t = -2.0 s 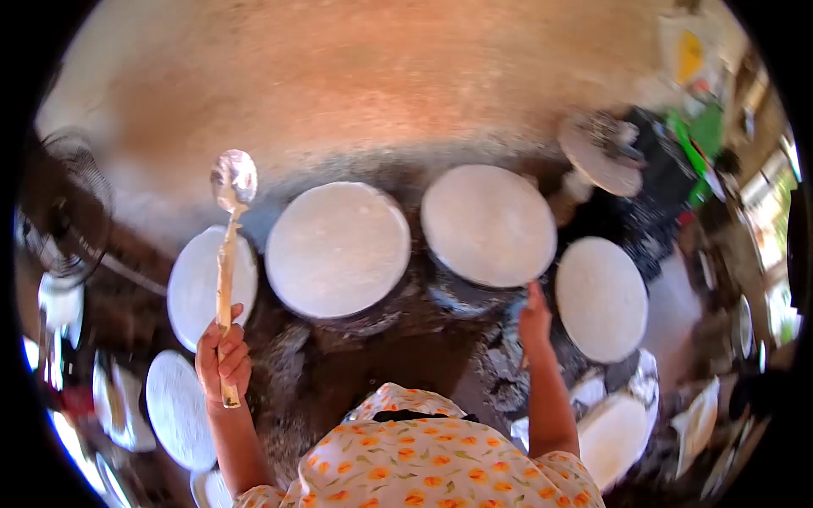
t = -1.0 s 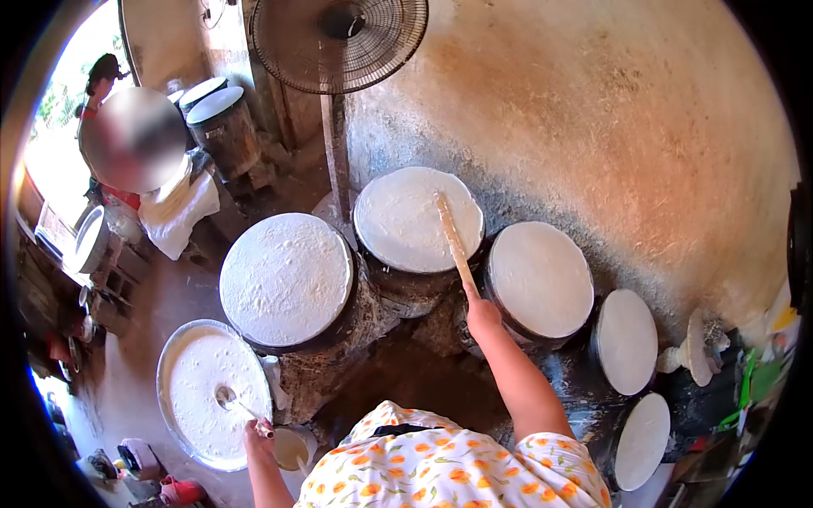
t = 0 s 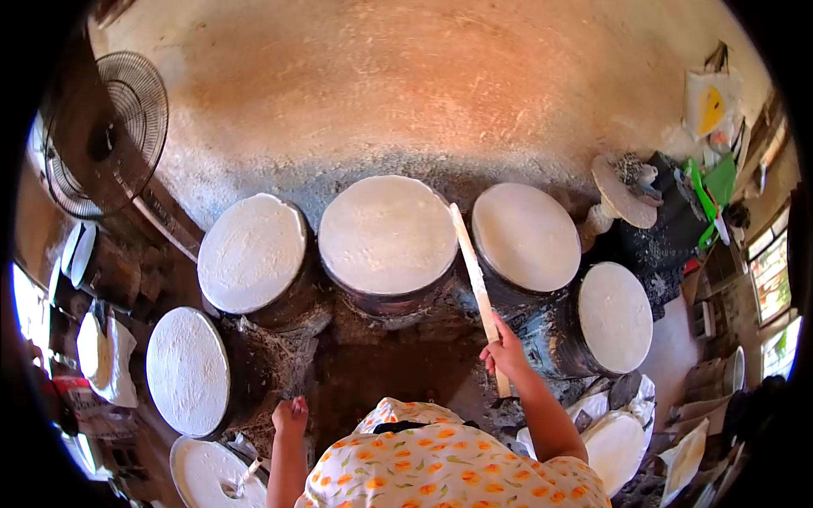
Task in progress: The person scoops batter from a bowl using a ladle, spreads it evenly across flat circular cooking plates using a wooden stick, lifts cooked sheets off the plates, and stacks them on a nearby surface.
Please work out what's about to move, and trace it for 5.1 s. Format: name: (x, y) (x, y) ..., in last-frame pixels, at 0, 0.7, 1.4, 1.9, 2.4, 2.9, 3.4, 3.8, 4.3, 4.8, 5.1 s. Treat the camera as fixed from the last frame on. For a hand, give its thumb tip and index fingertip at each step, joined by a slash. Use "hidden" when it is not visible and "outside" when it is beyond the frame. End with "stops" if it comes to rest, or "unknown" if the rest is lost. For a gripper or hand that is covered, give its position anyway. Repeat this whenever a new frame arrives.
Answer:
metal ladle with wooden handle: (243, 480) (243, 480) (243, 480) (243, 480) (243, 480) (243, 480) (243, 480) (243, 480) (241, 480) (214, 502) outside
long flat wooden stick: (481, 296) (475, 324) (486, 344) (561, 404) outside outside (575, 413) (446, 363) (288, 389) (250, 393) (237, 394)
round thin white cooked sheet: (387, 235) (392, 235) (352, 193) (521, 348) (661, 448) (609, 464) (605, 458) stops
left hand: (288, 401)/(287, 401) (426, 271)/(415, 263) (354, 197)/(355, 177) (544, 329)/(547, 326) (648, 431)/(648, 431) (587, 440)/(588, 439) (468, 406)/(458, 395) (326, 479)/(328, 477) (244, 461)/(256, 453) (221, 504)/(222, 503) outside
right hand: (492, 347)/(494, 314) (520, 387)/(513, 363) (491, 422)/(497, 397) (514, 464)/(540, 447) outside outside (554, 462)/(566, 445) (494, 426)/(484, 408) (364, 434)/(339, 426) (320, 425)/(299, 419) (308, 415)/(286, 411)

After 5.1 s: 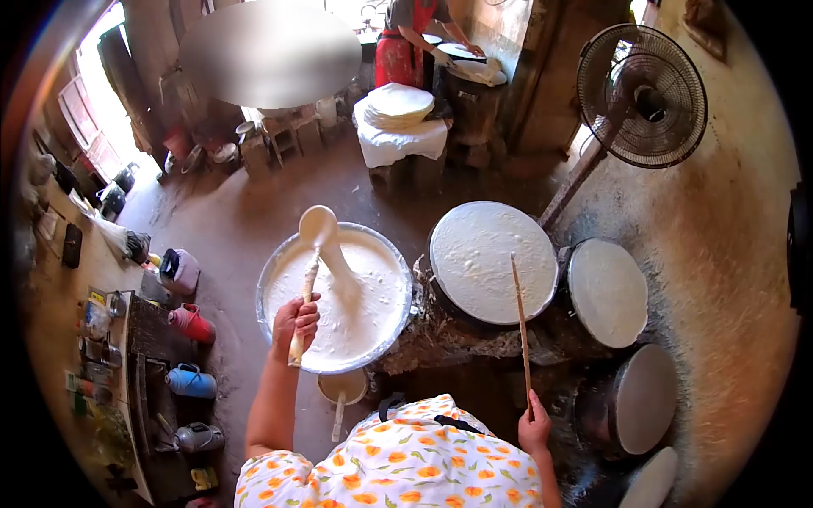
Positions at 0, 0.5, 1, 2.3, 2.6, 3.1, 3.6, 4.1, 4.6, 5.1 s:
metal ladle with wooden handle: (309, 282) (263, 267) (282, 316) (685, 416) (691, 398) (734, 370) (718, 363) (723, 341) (708, 339) (704, 342)
long flat wooden stick: (523, 337) (517, 335) (496, 329) (641, 453) (634, 455) (634, 454) (665, 413) (664, 402) (664, 421) (659, 414)
left hand: (300, 297)/(316, 296) (257, 299)/(273, 295) (280, 336)/(288, 339) (650, 421)/(648, 424) (655, 390)/(665, 388) (699, 371)/(697, 377) (681, 364)/(676, 372) (684, 343)/(684, 351) (668, 342)/(669, 349) (665, 345)/(665, 350)
right hand: (530, 410)/(531, 392) (529, 406)/(529, 390) (517, 400)/(514, 382) (593, 499)/(613, 486) (584, 495)/(605, 485) (585, 488)/(607, 480) (636, 443)/(651, 432) (635, 434)/(650, 421) (633, 450)/(647, 439) (630, 451)/(642, 437)

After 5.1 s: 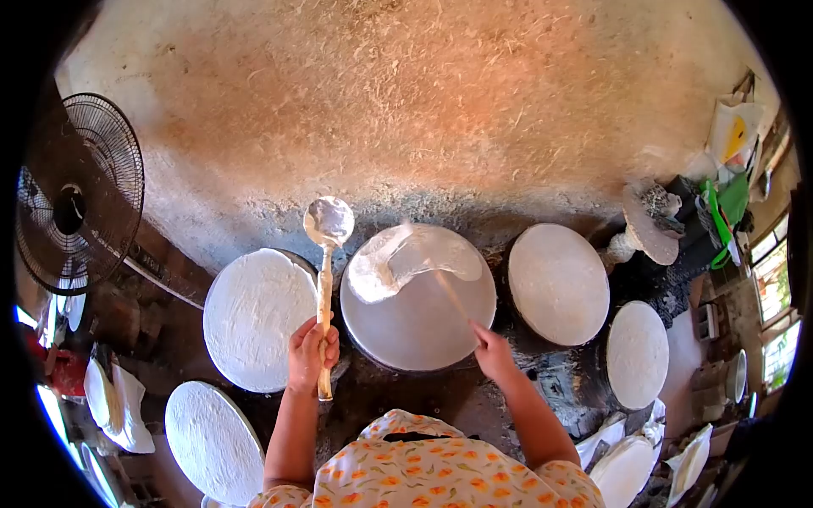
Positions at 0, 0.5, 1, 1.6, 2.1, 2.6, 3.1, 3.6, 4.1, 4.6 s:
metal ladle with wooden handle: (325, 290) (315, 310) (320, 328) (324, 370) (329, 387) (298, 409) (304, 407) (323, 391) (342, 375) (309, 386)
long flat wooden stick: (447, 288) (450, 288) (429, 289) (432, 342) (460, 360) (461, 359) (469, 372) (476, 362) (493, 332) (485, 302)
left hand: (320, 326)/(333, 317) (314, 347)/(326, 337) (324, 367)/(334, 355) (326, 406)/(342, 388) (336, 422)/(346, 407) (299, 444)/(313, 432) (303, 443)/(317, 431) (322, 428)/(335, 417) (341, 417)/(353, 405) (307, 434)/(326, 415)
right hand: (477, 349)/(467, 326) (492, 345)/(477, 324) (490, 331)/(473, 313) (510, 347)/(489, 339) (537, 381)/(517, 372) (494, 420)/(483, 406) (498, 440)/(487, 423) (515, 425)/(506, 411) (525, 386)/(515, 375) (505, 358)/(499, 336)

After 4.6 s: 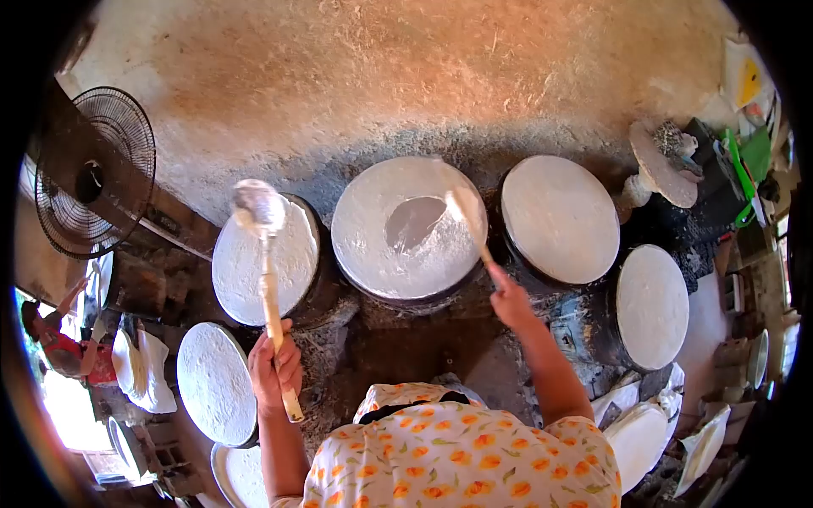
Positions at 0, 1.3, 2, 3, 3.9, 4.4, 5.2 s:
metal ladle with wooden handle: (269, 292) (319, 296) (340, 290) (295, 315) (208, 504) (272, 505) (281, 477)
long flat wooden stick: (473, 229) (440, 242) (455, 274) (420, 295) (349, 304) (228, 377) (368, 271)
left hand: (263, 340)/(285, 324) (321, 323)/(330, 329) (345, 308)/(352, 314) (296, 342)/(314, 333) outside/(221, 506) (284, 506)/(285, 504) (291, 419)/(296, 416)
right hand: (496, 291)/(488, 266) (476, 283)/(466, 255) (480, 346)/(475, 318) (472, 354)/(460, 329) (415, 354)/(395, 333) (268, 384)/(249, 385) (411, 317)/(393, 286)

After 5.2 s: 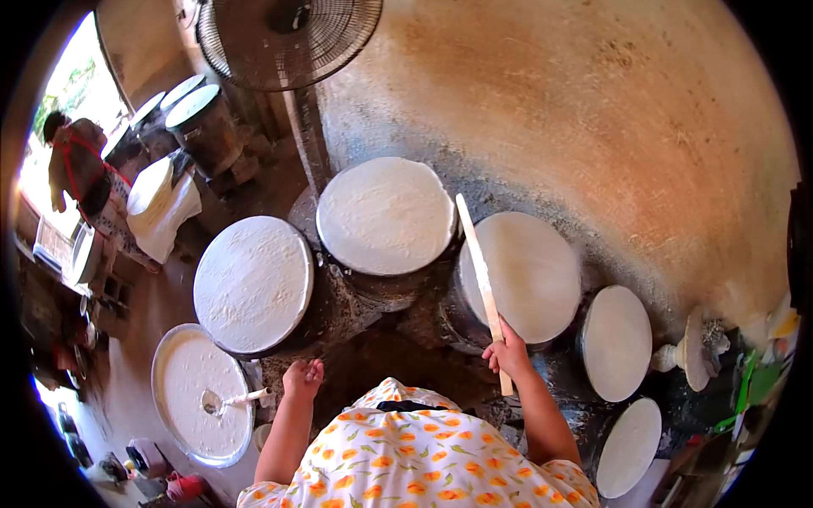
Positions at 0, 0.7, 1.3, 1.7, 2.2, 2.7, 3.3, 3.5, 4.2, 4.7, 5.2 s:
metal ladle with wooden handle: (234, 401) (234, 401) (234, 401) (234, 401) (234, 401) (234, 401) (234, 401) (234, 401) (229, 401) (173, 422) (107, 456)
long flat wooden stick: (485, 291) (458, 323) (473, 344) (512, 421) outside outside (558, 488) (541, 438) (317, 339) (283, 331) (274, 326)
round thin white cooked sheet: (385, 216) (390, 215) (354, 138) (428, 294) hidden outside outside outside hidden hidden hidden
left hand: (300, 361)/(306, 362) (409, 268)/(403, 254) (331, 179)/(338, 171) (445, 280)/(453, 283) outside outside (457, 470)/(456, 453) (371, 448)/(366, 430) (241, 391)/(246, 389) (184, 431)/(187, 427) (126, 480)/(126, 471)
right hand: (495, 347)/(495, 315) (498, 387)/(491, 361) (468, 427)/(479, 402) (479, 475)/(501, 456) outside outside outside (505, 500)/(522, 486) (373, 410)/(357, 392) (342, 389)/(327, 370) (344, 372)/(325, 357)

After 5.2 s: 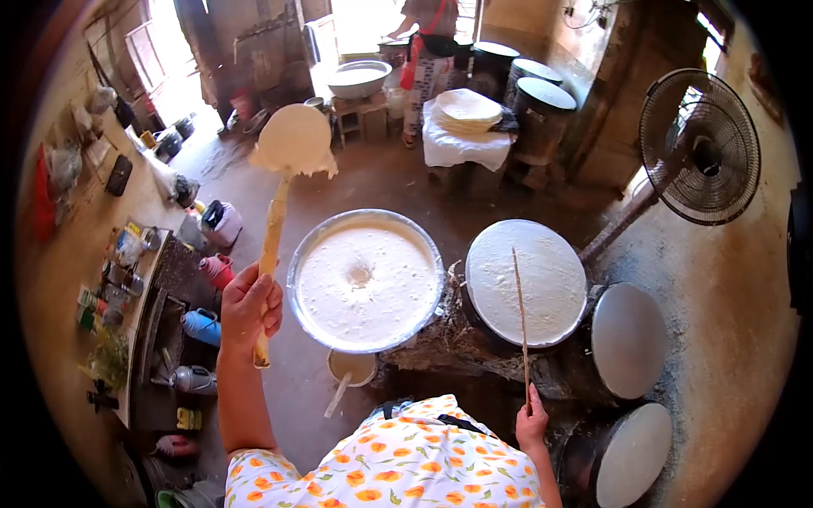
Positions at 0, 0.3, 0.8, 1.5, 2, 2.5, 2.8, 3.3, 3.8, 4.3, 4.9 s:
metal ladle with wooden handle: (273, 231) (320, 307) (341, 280) (678, 332) (660, 351) (708, 299) (690, 294) (673, 288) (662, 272) (671, 261) (665, 270)
long flat wooden stick: (523, 330) (511, 333) (484, 320) (638, 365) (633, 406) (634, 402) (653, 368) (644, 378) (630, 341) (620, 336) (617, 357)
left hand: (267, 274)/(278, 268) (314, 320)/(319, 324) (336, 304)/(338, 308) (632, 345)/(627, 351) (621, 355)/(628, 347) (669, 308)/(681, 298) (652, 306)/(652, 310) (634, 305)/(630, 311) (623, 290)/(623, 296) (626, 275)/(629, 282) (618, 284)/(619, 289)
right hand: (526, 407)/(531, 387) (521, 404)/(525, 384) (502, 402)/(504, 375) (598, 441)/(620, 418) (584, 459)/(607, 443) (588, 448)/(605, 437) (619, 407)/(633, 395) (607, 409)/(624, 400) (610, 394)/(623, 378) (607, 396)/(614, 377) (616, 416)/(621, 399)

